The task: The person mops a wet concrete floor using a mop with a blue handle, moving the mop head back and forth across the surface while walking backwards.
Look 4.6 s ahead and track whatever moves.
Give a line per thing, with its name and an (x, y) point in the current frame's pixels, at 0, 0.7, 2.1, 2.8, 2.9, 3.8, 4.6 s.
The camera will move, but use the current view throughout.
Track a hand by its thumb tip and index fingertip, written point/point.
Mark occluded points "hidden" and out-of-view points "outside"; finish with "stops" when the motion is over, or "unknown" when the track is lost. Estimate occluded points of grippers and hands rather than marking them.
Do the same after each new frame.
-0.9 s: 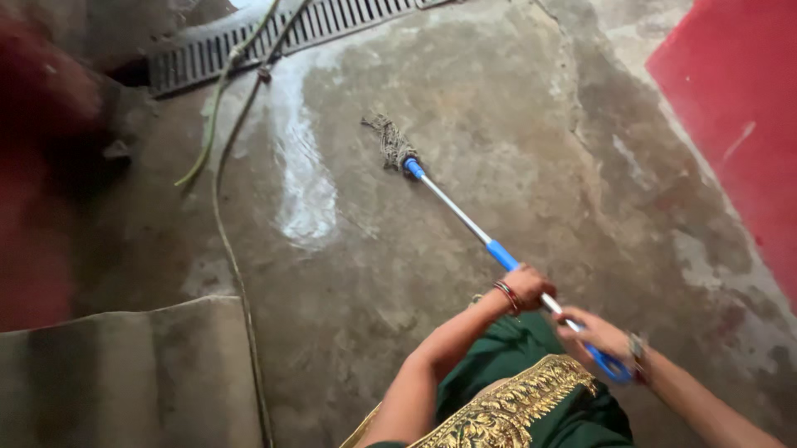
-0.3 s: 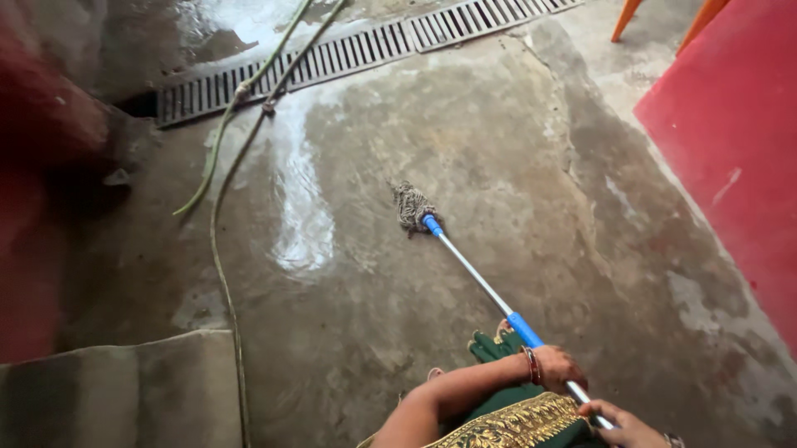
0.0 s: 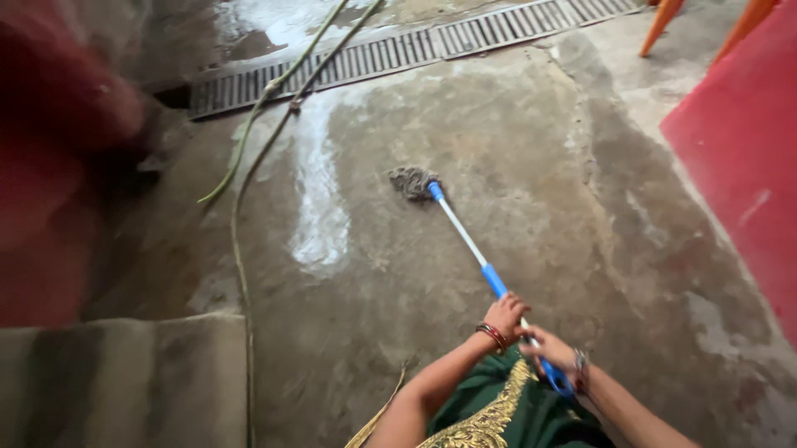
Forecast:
string mop with blue handle: (483, 264) (505, 246) (514, 212) (547, 293) (559, 305) outside (665, 419)
left hand: (530, 336)/(531, 311) (594, 366)/(589, 357) (576, 305)/(578, 299) (626, 442)/(622, 429) outside/(645, 443) outside outside
right hand: (516, 346)/(510, 331) (507, 303)/(499, 287) (517, 263)/(515, 251) (560, 358)/(555, 343) (574, 368)/(566, 352) outside outside/(631, 435)

